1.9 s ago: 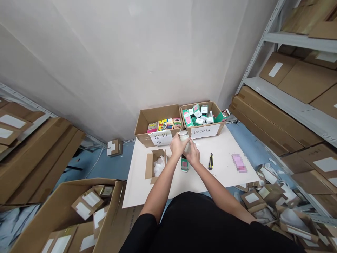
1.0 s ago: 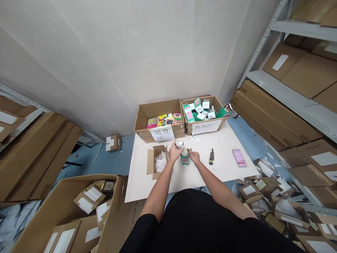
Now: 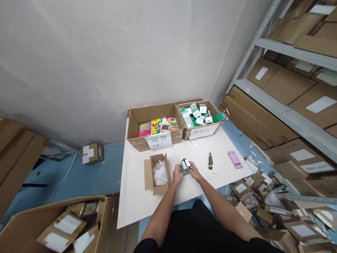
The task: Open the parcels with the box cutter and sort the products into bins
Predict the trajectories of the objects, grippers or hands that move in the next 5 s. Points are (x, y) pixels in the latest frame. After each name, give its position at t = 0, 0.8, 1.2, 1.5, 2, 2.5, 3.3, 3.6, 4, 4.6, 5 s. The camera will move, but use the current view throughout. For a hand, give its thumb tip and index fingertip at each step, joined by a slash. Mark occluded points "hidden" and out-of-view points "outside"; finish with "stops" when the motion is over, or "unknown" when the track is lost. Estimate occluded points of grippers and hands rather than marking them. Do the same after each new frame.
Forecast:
green product carton: (185, 167) (206, 119) (209, 105) (213, 104) (214, 108) stops
open cardboard box with white padding: (159, 174) (159, 174) (159, 174) (159, 174) (159, 174) (162, 173) (221, 157) (287, 182) outside outside hidden
left hand: (187, 171)/(181, 165) (208, 119)/(205, 120) (213, 104)/(210, 99) (208, 111)/(206, 105) (184, 138)/(181, 132) (161, 192)/(159, 183) (219, 176)/(219, 175) (280, 201)/(279, 199) outside outside (279, 191)/(285, 182)
right hand: (186, 170)/(186, 162) (214, 114)/(211, 117) (219, 104)/(220, 98) (216, 111)/(216, 105) (187, 138)/(185, 131) (166, 187)/(164, 177) (222, 178)/(223, 168) (280, 206)/(283, 203) outside outside (292, 191)/(292, 181)

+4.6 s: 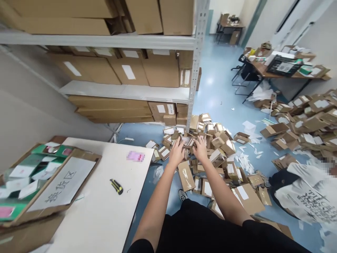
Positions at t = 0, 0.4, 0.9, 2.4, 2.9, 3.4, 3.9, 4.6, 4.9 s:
left hand: (183, 150)/(185, 141) (148, 171)/(145, 160) outside outside unknown
right hand: (194, 147)/(193, 141) (154, 159)/(149, 153) outside outside outside unknown

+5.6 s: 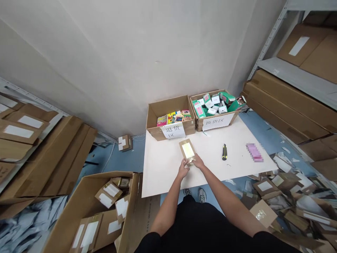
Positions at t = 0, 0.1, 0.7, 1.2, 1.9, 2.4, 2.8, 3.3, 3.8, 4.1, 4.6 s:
small taped cardboard parcel: (187, 151) (187, 150) (189, 151) (194, 155) (195, 155) (195, 155) (195, 156) (195, 154) (196, 155) (195, 154) (190, 152)
black and yellow box cutter: (224, 152) (224, 152) (224, 152) (223, 152) (204, 147) (193, 147) (193, 150) (203, 160) (213, 166) (210, 156) (207, 147)
left hand: (190, 167)/(185, 157) (190, 166)/(187, 156) (187, 158)/(185, 143) (193, 163)/(186, 148) (195, 165)/(188, 149) (196, 165)/(190, 149) (195, 164)/(191, 149) (195, 164)/(190, 148) (195, 163)/(190, 148) (196, 162)/(187, 150) (195, 156)/(192, 146)

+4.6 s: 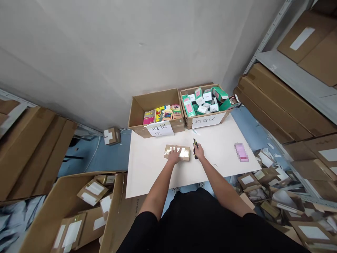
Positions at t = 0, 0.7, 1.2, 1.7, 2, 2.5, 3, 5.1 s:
small taped cardboard parcel: (177, 153) (178, 154) (178, 153) (177, 155) (178, 155) (175, 155) (176, 155) (160, 157)
black and yellow box cutter: (195, 148) (196, 156) (201, 162) (184, 145) (191, 151) (191, 145) (191, 154) (171, 164)
left hand: (182, 158)/(180, 147) (184, 158)/(180, 149) (183, 156)/(180, 148) (173, 163)/(172, 157) (175, 159)/(178, 149) (177, 159)/(175, 151) (178, 159)/(177, 150) unknown
right hand: (194, 144)/(195, 145) (191, 150)/(194, 156) (196, 155)/(198, 161) (180, 144)/(185, 144) (184, 151)/(190, 151) (187, 144)/(190, 146) (187, 149)/(190, 156) (169, 156)/(171, 159)

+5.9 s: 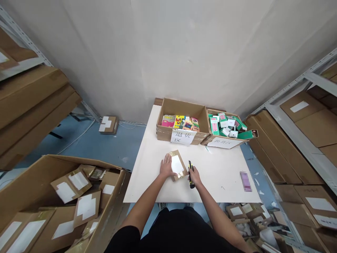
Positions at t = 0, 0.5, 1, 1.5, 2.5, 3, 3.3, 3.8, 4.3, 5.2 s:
black and yellow box cutter: (191, 174) (178, 156) (178, 159) (197, 201) (198, 173) (199, 171) (200, 175) (201, 178) (196, 164) (198, 162)
left hand: (176, 176)/(172, 156) (178, 177)/(175, 158) (180, 177)/(175, 158) (179, 175)/(174, 158) (186, 169)/(185, 160) (185, 169)/(185, 161) (185, 170)/(185, 161) (185, 170)/(185, 161) (179, 167)/(176, 166) (185, 169)/(181, 160)
right hand: (188, 168)/(188, 169) (177, 158)/(178, 157) (174, 165)/(177, 160) (194, 202)/(196, 200) (198, 164)/(197, 169) (195, 163)/(197, 170) (196, 167)/(197, 174) (199, 170)/(199, 177) (189, 159)/(194, 161) (194, 159)/(198, 160)

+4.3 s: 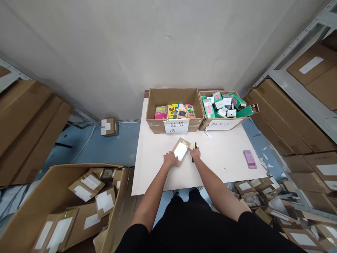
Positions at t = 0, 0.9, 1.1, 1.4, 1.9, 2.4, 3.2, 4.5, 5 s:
small taped cardboard parcel: (180, 151) (181, 153) (182, 154) (182, 153) (182, 153) (182, 154) (182, 154) (187, 154) (194, 158)
black and yellow box cutter: (194, 151) (196, 149) (200, 157) (200, 158) (198, 156) (200, 163) (200, 161) (216, 148) (216, 151)
left hand: (177, 157)/(175, 156) (184, 158)/(180, 150) (184, 156)/(184, 148) (184, 156)/(184, 147) (184, 156)/(184, 148) (184, 156)/(184, 147) (184, 156)/(184, 148) (184, 154)/(179, 150) (189, 158)/(185, 164)
right hand: (187, 148)/(193, 149) (192, 147)/(196, 147) (199, 150)/(198, 154) (196, 151)/(197, 157) (194, 153)/(196, 157) (196, 156)/(198, 161) (196, 154)/(198, 159) (210, 151)/(207, 148) (196, 159)/(199, 153)

